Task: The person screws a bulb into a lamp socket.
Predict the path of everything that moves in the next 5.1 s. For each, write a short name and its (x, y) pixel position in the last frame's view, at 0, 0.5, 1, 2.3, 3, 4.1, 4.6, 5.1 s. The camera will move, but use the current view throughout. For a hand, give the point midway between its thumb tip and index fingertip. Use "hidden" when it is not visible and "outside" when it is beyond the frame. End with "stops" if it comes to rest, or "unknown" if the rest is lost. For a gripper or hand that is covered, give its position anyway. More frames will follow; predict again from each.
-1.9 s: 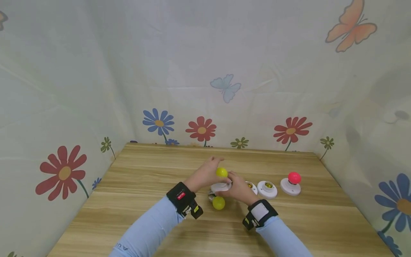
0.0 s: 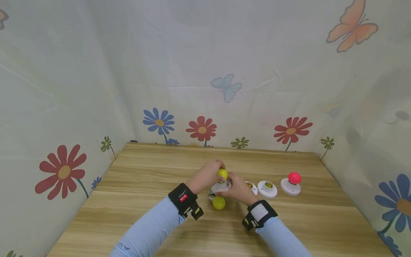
yellow light bulb: (223, 174) (223, 173) (224, 174) (231, 169) (330, 170) hidden (324, 187) (324, 187)
white round lamp socket: (221, 186) (221, 186) (223, 186) (229, 179) (321, 170) hidden (320, 196) (320, 196)
left hand: (227, 174) (228, 173) (229, 173) (183, 177) (184, 176) (186, 177) stops
right hand: (220, 183) (220, 182) (220, 182) (231, 174) (325, 169) (332, 157) (264, 158) (263, 180)

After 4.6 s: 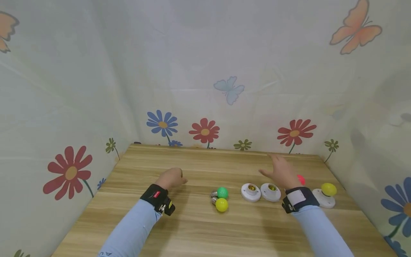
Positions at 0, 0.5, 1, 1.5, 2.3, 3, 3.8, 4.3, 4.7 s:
white round lamp socket: (270, 191) (270, 191) (267, 192) (262, 168) (230, 178) (232, 176) (229, 178) (230, 181) (230, 182)
yellow light bulb: (222, 205) (222, 205) (222, 205) (222, 205) (222, 205) (223, 207) (227, 160) (230, 168) (231, 169)
left hand: (188, 179) (189, 182) (189, 183) (191, 181) (194, 182) (228, 200) (234, 159) (236, 167) (237, 167)
right hand: (266, 160) (266, 182) (268, 189) (261, 167) (229, 176) (231, 175) (228, 176) stops

